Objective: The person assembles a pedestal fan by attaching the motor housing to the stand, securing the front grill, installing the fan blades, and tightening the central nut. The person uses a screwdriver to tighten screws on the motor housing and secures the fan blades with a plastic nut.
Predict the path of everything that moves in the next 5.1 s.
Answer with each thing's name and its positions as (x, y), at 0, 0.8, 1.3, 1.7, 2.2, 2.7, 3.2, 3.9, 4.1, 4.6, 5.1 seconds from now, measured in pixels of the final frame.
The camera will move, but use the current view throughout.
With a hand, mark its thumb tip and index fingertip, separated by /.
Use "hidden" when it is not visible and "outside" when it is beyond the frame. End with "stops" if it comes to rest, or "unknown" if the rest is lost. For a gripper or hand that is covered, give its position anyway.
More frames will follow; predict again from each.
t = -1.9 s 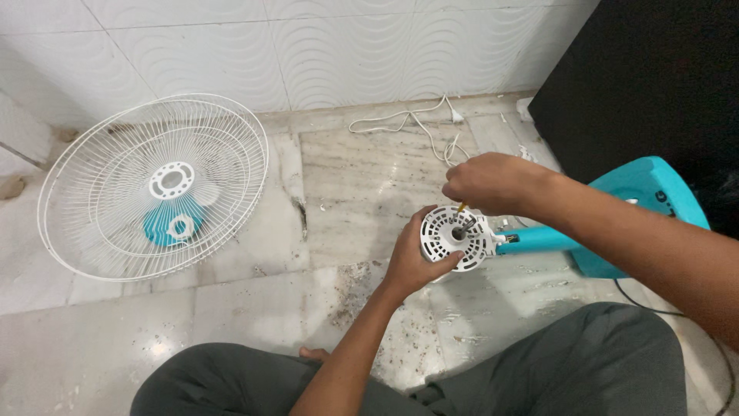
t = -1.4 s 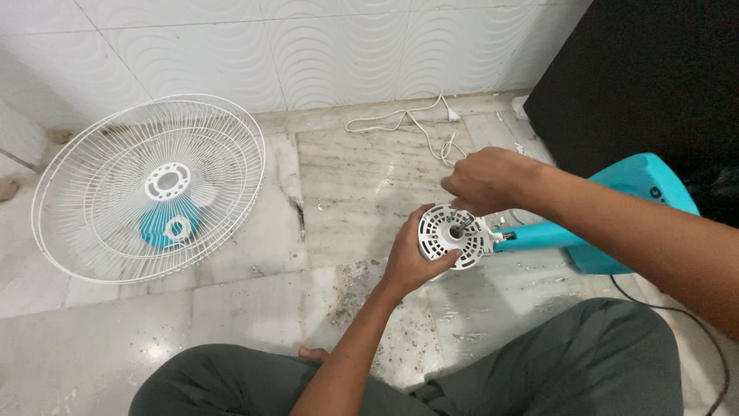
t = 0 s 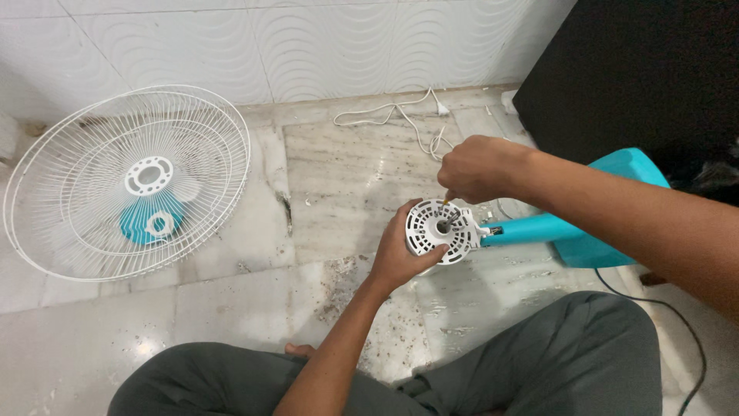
right hand: (453, 200)/(471, 186) (457, 197)/(473, 189) (463, 198)/(449, 185) (457, 196)/(466, 192) (451, 200)/(458, 187) (452, 205)/(465, 200) (449, 206)/(462, 211) (456, 203)/(467, 202) (453, 203)/(460, 197) (452, 205)/(465, 202) (451, 196)/(457, 190)

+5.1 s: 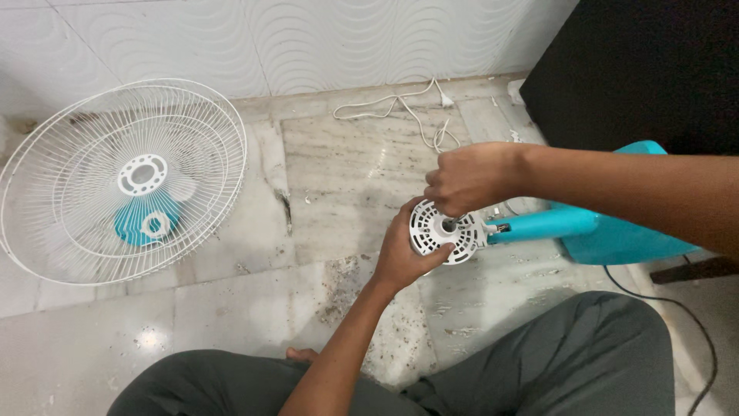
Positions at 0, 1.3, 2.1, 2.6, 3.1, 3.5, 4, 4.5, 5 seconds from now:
teal fan stand with white motor housing: (533, 225) (533, 223) (533, 223) (540, 229) (537, 222) (543, 220) (494, 209) (483, 201) (496, 203)
yellow screwdriver: hidden hidden hidden (467, 193) (551, 251) hidden hidden hidden (479, 243)
left hand: (452, 247)/(426, 198) (453, 246)/(423, 196) (451, 245)/(423, 195) (460, 257)/(423, 196) (462, 276)/(419, 195) (466, 267)/(427, 206) (404, 257)/(372, 197) (399, 242)/(366, 183) (401, 240)/(349, 176)
right hand: (457, 194)/(463, 188) (465, 199)/(459, 195) (456, 202)/(456, 195) (466, 195)/(470, 185) (562, 217)/(550, 237) (571, 206)/(553, 218) (520, 202)/(502, 210) (506, 193)/(490, 209) (506, 217)/(473, 227)

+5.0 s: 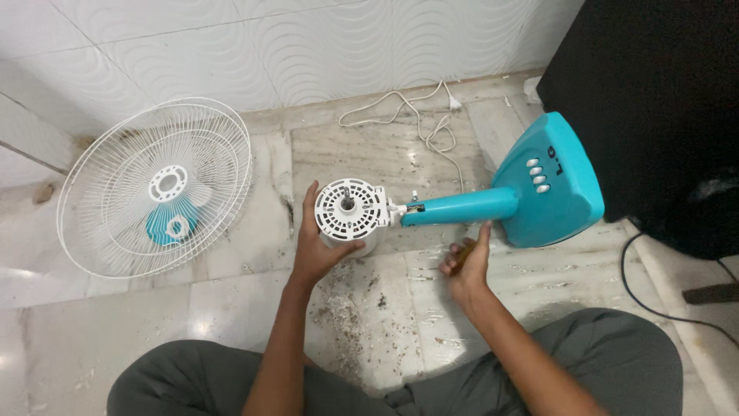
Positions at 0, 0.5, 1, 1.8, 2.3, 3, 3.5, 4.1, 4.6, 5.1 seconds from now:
teal fan stand with white motor housing: (457, 208) (457, 207) (463, 204) (474, 200) (476, 196) (454, 206) stops
yellow screwdriver: (464, 252) (431, 256) (433, 262) stops
left hand: (365, 245)/(314, 184) (339, 212)/(322, 188) (335, 215)/(332, 181) (340, 231)/(335, 204) (339, 225)/(339, 203) (330, 217)/(314, 191) (375, 267)/(381, 259) (308, 264)/(307, 264) (289, 264)/(285, 261) (303, 267)/(285, 260)
right hand: (491, 225)/(461, 236) (428, 260)/(432, 244) (548, 117)/(557, 120) (548, 109)/(527, 93) (537, 103)/(532, 93) (524, 138)/(523, 121) (386, 267)/(388, 235) (400, 258)/(401, 231) (419, 243)/(424, 217) (440, 237)/(445, 219)

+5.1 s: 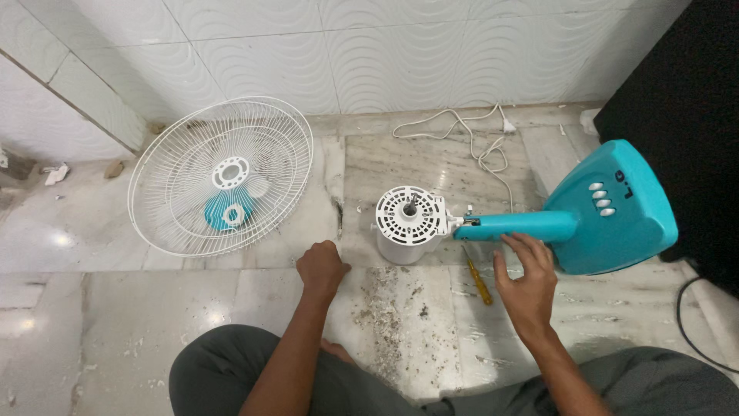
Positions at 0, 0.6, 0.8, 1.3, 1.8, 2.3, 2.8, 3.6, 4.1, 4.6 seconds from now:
white wire grill with perforated hub: (230, 172) (230, 172) (230, 172) (230, 172) (228, 173) (229, 172) (261, 97) (454, 157) (434, 188) (424, 202)
left hand: (349, 269)/(333, 260) (276, 215)/(300, 225) (252, 219)/(275, 229) (256, 222)/(276, 225) (250, 222)/(268, 229) (262, 222)/(249, 234) (272, 222)/(258, 198) (306, 223)/(337, 207) (267, 204)/(334, 183) (282, 206)/(331, 182)
right hand: (497, 255)/(504, 237) (497, 259)/(499, 246) (495, 260)/(497, 249) (492, 259)/(494, 249) (492, 259)/(492, 248) (492, 257)/(493, 248) (500, 254)/(501, 246) (592, 238)/(578, 203) (575, 236)/(549, 210) (587, 232)/(553, 206)

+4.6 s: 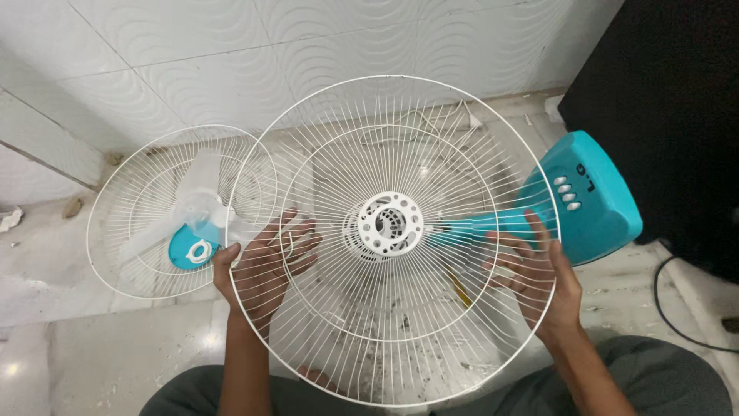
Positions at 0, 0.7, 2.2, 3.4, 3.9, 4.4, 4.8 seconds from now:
white wire grill with perforated hub: (390, 223) (382, 212) (376, 231) (379, 232) (375, 234) (380, 232) (382, 230)
left hand: (236, 244)/(292, 211) (220, 241)/(272, 219) (236, 240)/(267, 218) (253, 247)/(218, 226) (383, 241)/(373, 226) (387, 248)/(368, 210) (195, 242)/(189, 234)
right hand: (559, 241)/(524, 214) (539, 245)/(515, 220) (499, 274)/(492, 261) (535, 244)/(534, 229) (523, 246)/(524, 236) (518, 250)/(524, 237) (508, 250)/(517, 230)

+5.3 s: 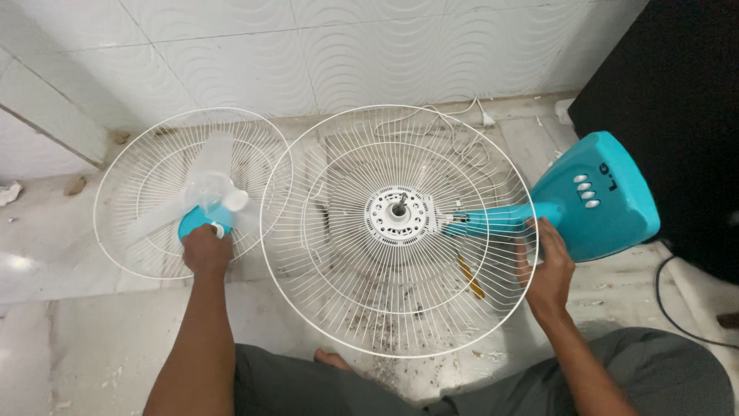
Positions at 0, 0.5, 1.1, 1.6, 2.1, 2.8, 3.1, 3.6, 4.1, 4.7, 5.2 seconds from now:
white plastic ring nut: (216, 230) (213, 224) (179, 191) (403, 221) (398, 217) stops
left hand: (226, 239)/(215, 233) (217, 235)/(212, 228) (190, 199)/(173, 185) (401, 233)/(406, 209) (393, 237)/(397, 209) (382, 235)/(369, 190) (387, 257)/(370, 210) (388, 264)/(375, 212) stops
right hand: (519, 238)/(532, 220) (521, 236)/(535, 220) (521, 238)/(539, 221) (544, 221)/(557, 204) (399, 241)/(404, 190) (415, 224)/(418, 191) (400, 241)/(414, 188) (401, 239)/(400, 202) (401, 241)/(400, 205) (402, 239)/(410, 210) (403, 241)/(409, 207)

